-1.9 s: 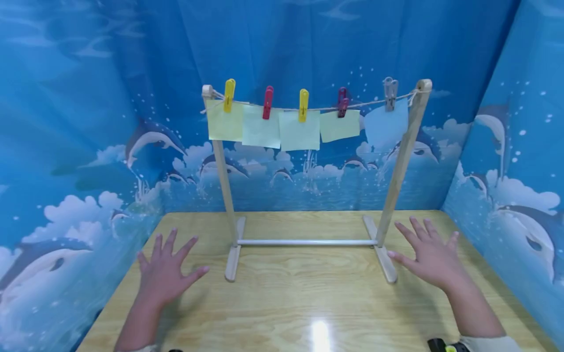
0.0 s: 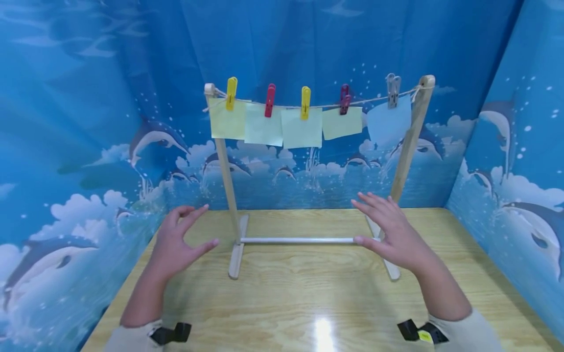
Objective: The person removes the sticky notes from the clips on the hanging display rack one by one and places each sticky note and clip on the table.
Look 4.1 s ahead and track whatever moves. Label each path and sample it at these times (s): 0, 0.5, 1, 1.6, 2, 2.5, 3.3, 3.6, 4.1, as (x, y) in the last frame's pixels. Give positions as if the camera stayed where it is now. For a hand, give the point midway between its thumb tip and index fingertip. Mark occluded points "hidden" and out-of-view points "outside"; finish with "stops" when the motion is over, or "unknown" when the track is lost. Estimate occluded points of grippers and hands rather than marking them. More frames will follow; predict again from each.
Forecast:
left hand: (212, 223) (212, 209) (213, 195) (214, 165) (209, 145) (202, 118) (213, 84) (222, 75) (232, 78)
right hand: (352, 220) (339, 216) (316, 213) (293, 204) (277, 195) (256, 183) (238, 155) (236, 146) (230, 139)

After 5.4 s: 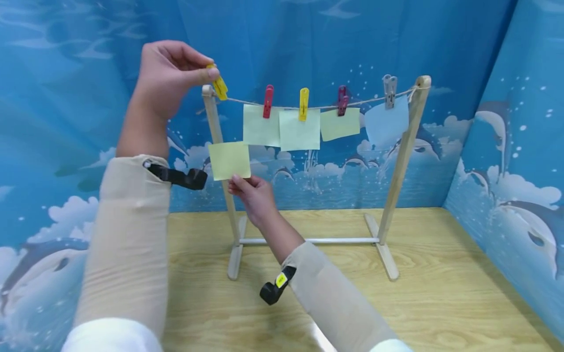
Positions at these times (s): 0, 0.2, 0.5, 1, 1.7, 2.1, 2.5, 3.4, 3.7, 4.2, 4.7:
yellow clothespin: (219, 83) (218, 83) (224, 89) (234, 107) (238, 140) (234, 156) (235, 175) (242, 201) (243, 210) (240, 222) (227, 234)
yellow sticky note: (230, 160) (231, 166) (236, 174) (249, 181) (269, 189) (282, 194) (291, 202) (323, 218) (329, 228) (339, 233) (362, 236)
left hand: (214, 65) (213, 64) (220, 72) (230, 93) (233, 127) (227, 146) (229, 165) (233, 197) (234, 207) (231, 220) (219, 232)
right hand: (232, 176) (234, 182) (243, 190) (257, 195) (278, 201) (291, 205) (305, 214) (335, 229) (343, 234) (355, 240) (376, 240)

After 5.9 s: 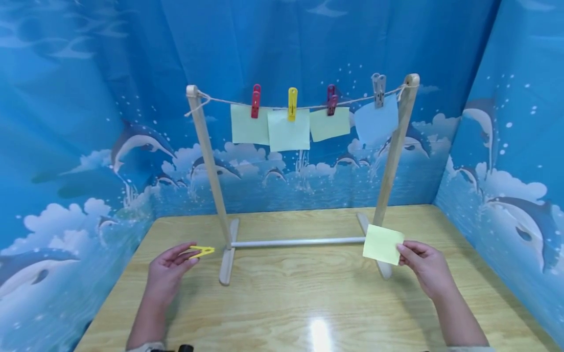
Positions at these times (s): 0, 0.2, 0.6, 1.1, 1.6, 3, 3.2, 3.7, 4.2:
yellow sticky note: (383, 244) (390, 242) (399, 242) (406, 242) (406, 242) (396, 242) (396, 242) (391, 248) (391, 248)
right hand: (398, 247) (403, 246) (412, 245) (419, 243) (421, 239) (409, 236) stops

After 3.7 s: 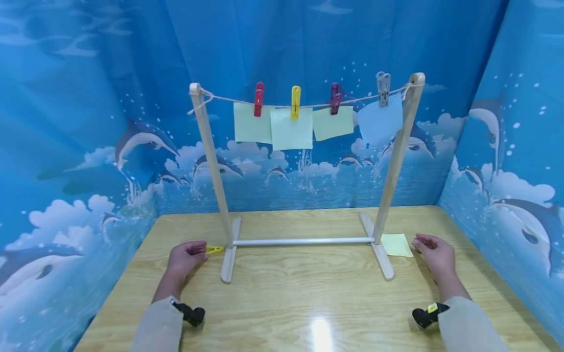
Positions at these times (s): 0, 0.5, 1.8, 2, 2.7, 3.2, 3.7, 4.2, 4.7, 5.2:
left hand: (205, 250) (201, 246) (210, 228) (212, 227) (222, 217) (229, 210) (235, 202) (238, 192) (245, 173) (248, 148)
right hand: (416, 238) (416, 235) (392, 226) (389, 226) (374, 218) (362, 211) (344, 208) (327, 204) (317, 194) (307, 188)

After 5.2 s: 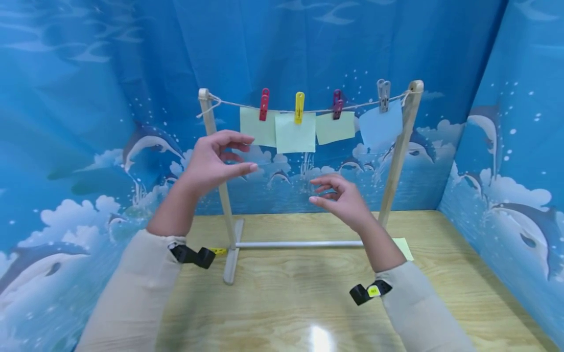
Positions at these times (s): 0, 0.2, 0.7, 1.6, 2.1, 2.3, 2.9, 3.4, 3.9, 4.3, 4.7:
red clothespin: (264, 105) (264, 105) (264, 105) (264, 105) (266, 102) (265, 101) (261, 114) (255, 115) (250, 103) (246, 130) (239, 155)
pale green sticky note: (259, 126) (259, 126) (259, 126) (259, 126) (259, 126) (259, 129) (256, 139) (263, 156) (268, 170) (282, 176) (291, 180)
left hand: (254, 150) (256, 141) (256, 121) (264, 98) (267, 100) (268, 98) (264, 108) (253, 105) (243, 96) (240, 126) (233, 153)
right hand: (309, 190) (306, 187) (296, 181) (279, 164) (273, 151) (274, 145) (275, 147) (281, 163) (286, 177) (298, 186) (307, 189)

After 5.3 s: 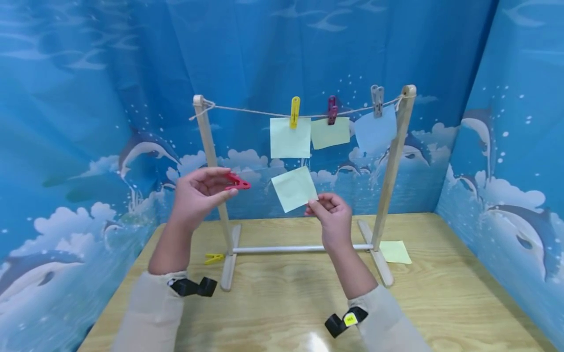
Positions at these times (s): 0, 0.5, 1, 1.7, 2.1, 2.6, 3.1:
red clothespin: (238, 183) (237, 198) (234, 213) (226, 233) (218, 238) (210, 243) (200, 248)
pale green sticky note: (294, 189) (309, 199) (330, 212) (356, 225) (369, 228) (387, 233) (408, 238)
left hand: (233, 180) (230, 197) (227, 211) (219, 229) (211, 236) (203, 241) (192, 247)
right hand: (311, 199) (327, 208) (347, 223) (372, 237) (386, 241) (405, 245) (424, 251)

